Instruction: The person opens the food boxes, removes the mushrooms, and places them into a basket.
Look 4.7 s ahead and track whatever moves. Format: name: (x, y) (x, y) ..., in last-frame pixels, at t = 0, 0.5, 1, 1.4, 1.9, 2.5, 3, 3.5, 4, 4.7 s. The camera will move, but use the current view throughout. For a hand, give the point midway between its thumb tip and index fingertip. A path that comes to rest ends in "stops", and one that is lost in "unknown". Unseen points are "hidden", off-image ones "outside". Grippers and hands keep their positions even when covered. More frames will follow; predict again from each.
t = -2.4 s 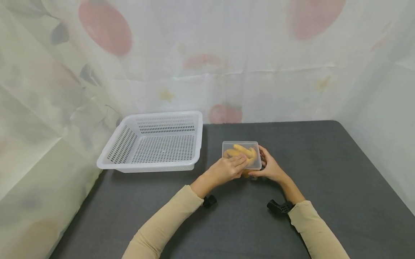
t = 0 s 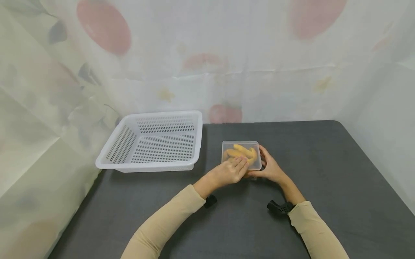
left hand: (242, 166) (243, 164) (241, 164) (242, 162) (241, 158) (241, 151) (231, 157) (223, 162) (224, 154) (226, 142)
right hand: (247, 159) (247, 158) (249, 159) (252, 154) stops

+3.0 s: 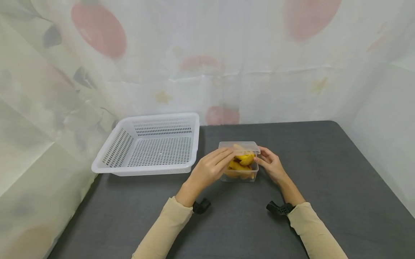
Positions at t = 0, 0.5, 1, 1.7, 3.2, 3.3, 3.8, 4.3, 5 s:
left hand: (228, 158) (221, 164) (222, 155) (223, 143) (224, 124) (224, 124) (225, 122) (224, 131) (227, 149)

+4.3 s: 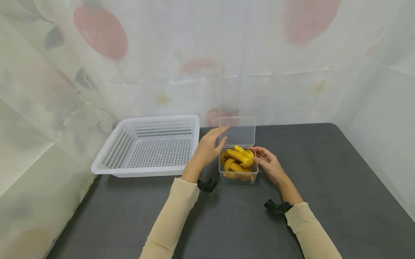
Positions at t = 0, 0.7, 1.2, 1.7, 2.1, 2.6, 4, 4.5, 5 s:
yellow mushroom with slender stem: (239, 157) (239, 157) (239, 157) (240, 156) (235, 149) (210, 137) (180, 152) (187, 146) (187, 146)
left hand: (224, 133) (227, 151) (229, 154) (229, 154) (219, 150) (196, 142) (170, 139) (183, 140) (197, 144)

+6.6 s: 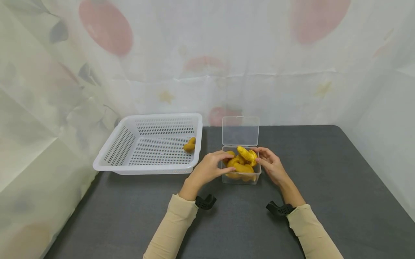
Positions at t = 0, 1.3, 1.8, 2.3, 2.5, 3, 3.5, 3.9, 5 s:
yellow mushroom with thick stem: (241, 168) (241, 167) (235, 157) (221, 149) (216, 146) (207, 143) (195, 142) (189, 142) (175, 153)
left hand: (230, 165) (231, 162) (223, 153) (209, 146) (203, 144) (193, 140) (180, 138) (174, 139) (167, 141)

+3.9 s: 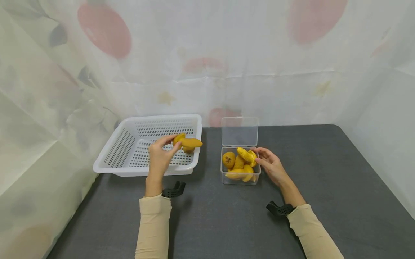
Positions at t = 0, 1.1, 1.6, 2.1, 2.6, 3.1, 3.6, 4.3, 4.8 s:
yellow mushroom with thick stem: (188, 142) (175, 153) (182, 139) stops
left hand: (174, 140) (167, 142) (171, 142) (179, 142) (192, 143) (211, 148) (231, 152) (237, 153) (238, 154)

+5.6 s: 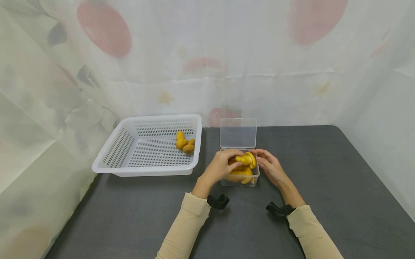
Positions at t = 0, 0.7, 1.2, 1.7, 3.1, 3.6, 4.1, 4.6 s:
bright yellow mushroom with wide cap: (246, 160) (244, 156) (242, 153) (235, 148) (201, 135) (191, 134) (188, 136) (187, 161)
left hand: (239, 160) (237, 157) (234, 154) (227, 149) (192, 137) (181, 136) (180, 137) (187, 140)

